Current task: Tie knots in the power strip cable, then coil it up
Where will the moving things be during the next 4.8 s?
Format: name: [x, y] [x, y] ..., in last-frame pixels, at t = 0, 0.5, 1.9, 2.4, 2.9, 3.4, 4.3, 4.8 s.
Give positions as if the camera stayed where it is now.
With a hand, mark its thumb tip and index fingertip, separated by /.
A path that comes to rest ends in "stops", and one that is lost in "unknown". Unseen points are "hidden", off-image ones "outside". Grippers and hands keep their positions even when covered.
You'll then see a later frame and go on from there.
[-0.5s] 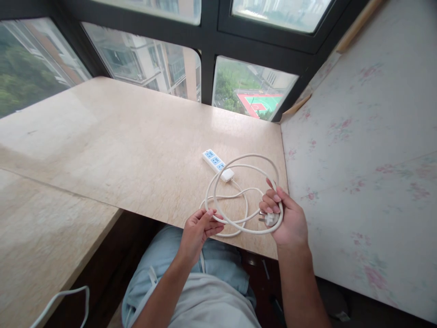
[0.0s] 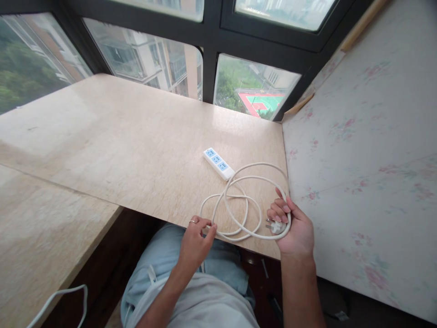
white power strip cable with plug: [244, 204] [239, 200] [242, 203] [235, 208] [234, 205] [234, 205] [235, 214] [237, 218]
left hand: [215, 226]/[215, 227] [211, 204]/[206, 202] [229, 190]/[229, 178] [258, 181]/[249, 189] [255, 179]/[247, 183] [249, 180]/[247, 183] [253, 188]/[248, 189] [241, 198]/[239, 181]
right hand: [284, 198]/[282, 192] [273, 197]/[270, 193] [273, 202]/[264, 196] [265, 195]/[261, 193] [263, 199]/[263, 200] [248, 206]/[253, 207] [252, 200]/[262, 188] [250, 193]/[249, 201]

